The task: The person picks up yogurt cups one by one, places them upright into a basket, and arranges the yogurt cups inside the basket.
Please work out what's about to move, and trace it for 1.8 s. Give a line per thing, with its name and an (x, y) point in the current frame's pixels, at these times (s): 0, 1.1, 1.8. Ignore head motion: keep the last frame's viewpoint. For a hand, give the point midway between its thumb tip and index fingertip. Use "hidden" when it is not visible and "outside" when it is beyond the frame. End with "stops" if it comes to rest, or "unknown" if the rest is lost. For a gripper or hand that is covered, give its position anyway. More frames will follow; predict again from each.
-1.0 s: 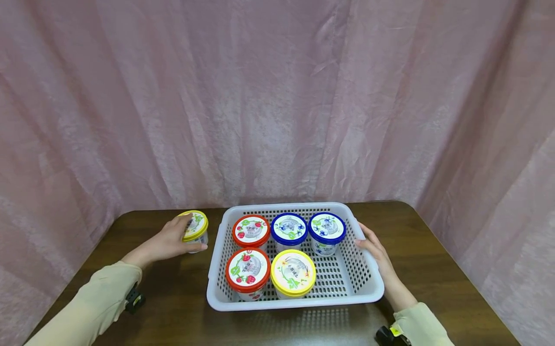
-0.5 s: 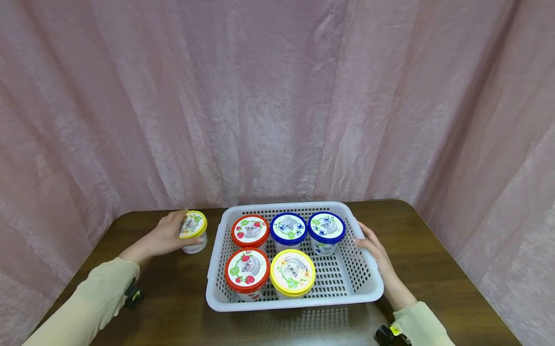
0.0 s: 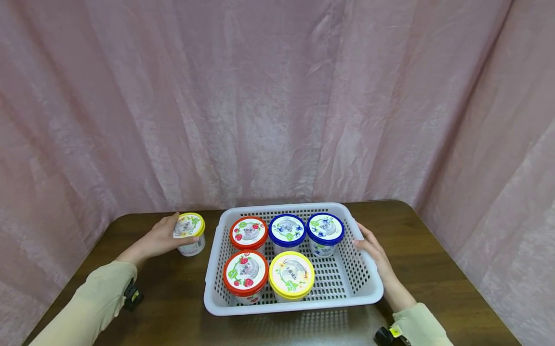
yogurt cup with yellow lid: (190, 234) (188, 230) (199, 210)
left hand: (187, 224) (186, 220) (197, 201)

